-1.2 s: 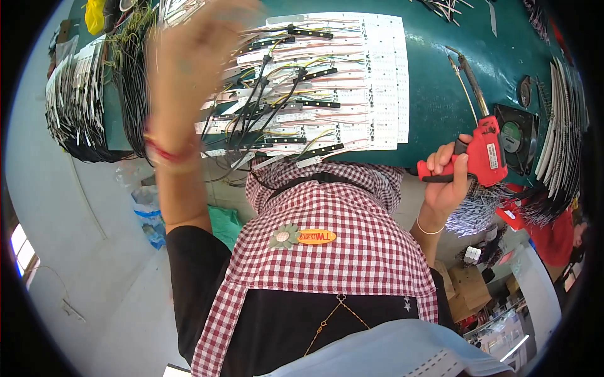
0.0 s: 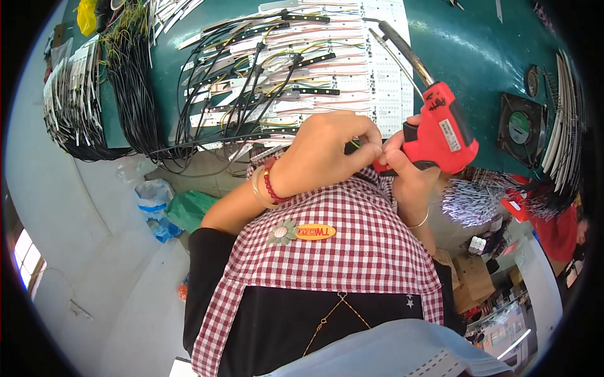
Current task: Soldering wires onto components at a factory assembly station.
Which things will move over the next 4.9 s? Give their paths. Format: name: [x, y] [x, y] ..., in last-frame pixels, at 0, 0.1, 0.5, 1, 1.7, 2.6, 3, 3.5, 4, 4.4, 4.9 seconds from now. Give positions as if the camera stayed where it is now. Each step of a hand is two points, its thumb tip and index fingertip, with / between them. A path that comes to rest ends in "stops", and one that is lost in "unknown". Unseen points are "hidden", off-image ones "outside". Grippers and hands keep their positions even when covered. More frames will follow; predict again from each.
red soldering gun: [440, 127] [444, 125] [457, 138] [436, 158] [437, 161] [442, 164] [440, 160] [439, 158] [432, 160] [440, 162] [440, 161]
black cable with yellow and green leads: [260, 137] [258, 143] [251, 138] [257, 117] stops
left hand: [374, 145]/[374, 142] [374, 156]/[374, 153] [359, 90]/[354, 88] [351, 80]/[346, 82] [350, 80]/[345, 82] [351, 81]/[346, 81] [353, 83]/[351, 78] [350, 87]/[352, 81] [352, 81]/[347, 78] [352, 80]/[347, 77] [354, 82]/[351, 78]
right hand: [389, 148]/[411, 117] [391, 148]/[412, 116] [419, 144]/[431, 123] [414, 172]/[416, 154] [411, 173]/[414, 157] [418, 176]/[421, 156] [417, 172]/[419, 152] [416, 172]/[416, 151] [409, 173]/[410, 160] [415, 173]/[417, 156] [416, 172]/[418, 152]

